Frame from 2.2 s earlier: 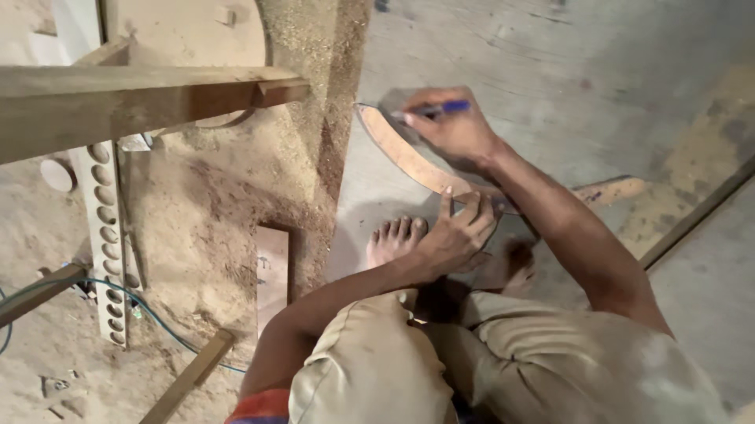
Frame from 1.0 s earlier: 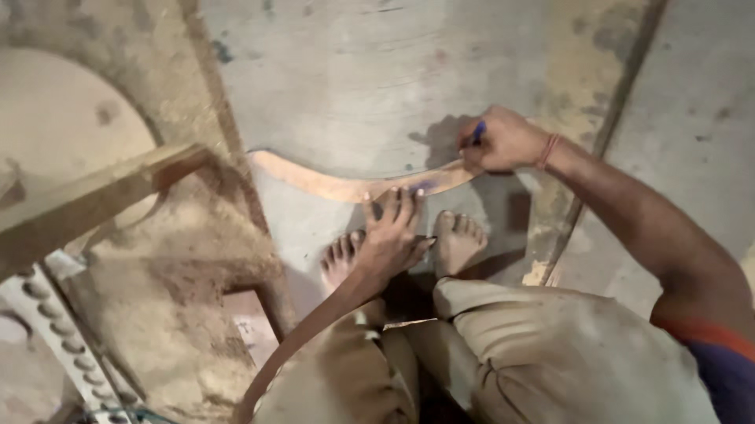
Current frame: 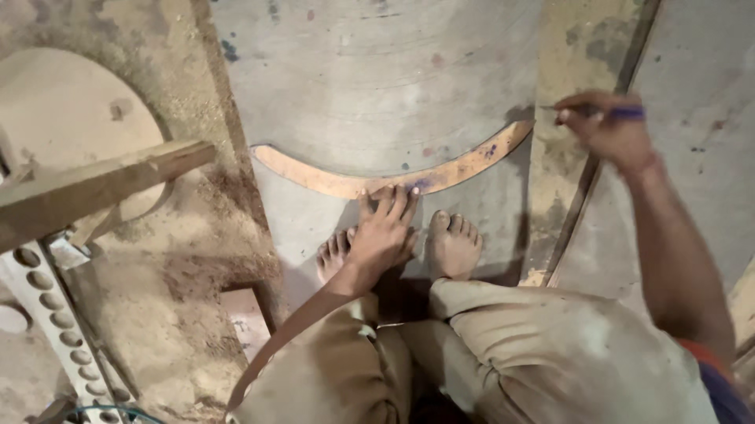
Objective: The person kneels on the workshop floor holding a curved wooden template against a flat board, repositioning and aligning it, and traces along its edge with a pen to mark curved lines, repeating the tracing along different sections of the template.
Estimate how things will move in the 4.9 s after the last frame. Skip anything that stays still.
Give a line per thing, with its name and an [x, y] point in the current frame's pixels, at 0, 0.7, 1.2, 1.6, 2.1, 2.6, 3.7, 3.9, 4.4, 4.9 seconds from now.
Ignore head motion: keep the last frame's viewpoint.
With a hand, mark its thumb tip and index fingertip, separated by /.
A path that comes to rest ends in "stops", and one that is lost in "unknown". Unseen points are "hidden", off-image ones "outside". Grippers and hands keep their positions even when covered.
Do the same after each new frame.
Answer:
curved wooden template: [395, 185] [401, 180] [414, 179] [406, 176] [397, 184] [395, 187] [386, 187] [390, 196] [391, 213] [394, 212]
blue pen: [599, 111] [444, 248] [290, 192] [288, 192] [469, 217] [557, 148] [535, 149] [534, 162] [531, 186] [530, 190]
left hand: [415, 235]/[412, 190] [431, 179]/[404, 167] [447, 176]/[427, 159] [442, 177]/[423, 158] [418, 182]/[416, 177] [391, 170]/[421, 183] [296, 171]/[246, 147] [299, 180]/[251, 153] [311, 208]/[257, 177] [313, 207]/[258, 176]
right hand: [559, 119]/[556, 109] [424, 227]/[423, 217] [291, 181]/[278, 165] [288, 192]/[284, 170] [460, 222]/[453, 194] [542, 136]/[541, 130] [512, 139]/[539, 117] [512, 151]/[538, 130] [512, 173]/[535, 153] [512, 171]/[536, 152]

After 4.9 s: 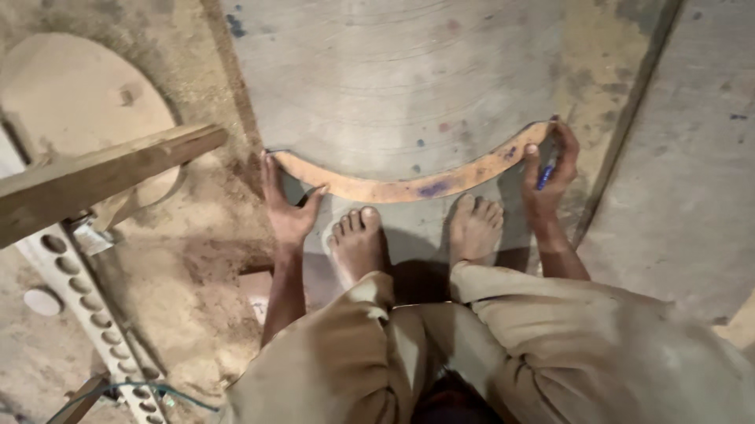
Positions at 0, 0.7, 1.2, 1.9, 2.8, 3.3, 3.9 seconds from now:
blue pen: [551, 165] [553, 155] [552, 161] [552, 161] [354, 142] [303, 143] [431, 177]
left hand: [325, 188]/[269, 157] [326, 186]/[270, 159] [323, 190]/[273, 162] [420, 223]/[415, 190] [433, 231]/[431, 208] [434, 233]/[432, 200] [426, 237]/[419, 215]
right hand: [532, 145]/[559, 124] [527, 145]/[557, 123] [528, 149]/[558, 124] [528, 148]/[557, 125] [336, 154]/[330, 145] [294, 151]/[292, 150] [427, 182]/[418, 178]

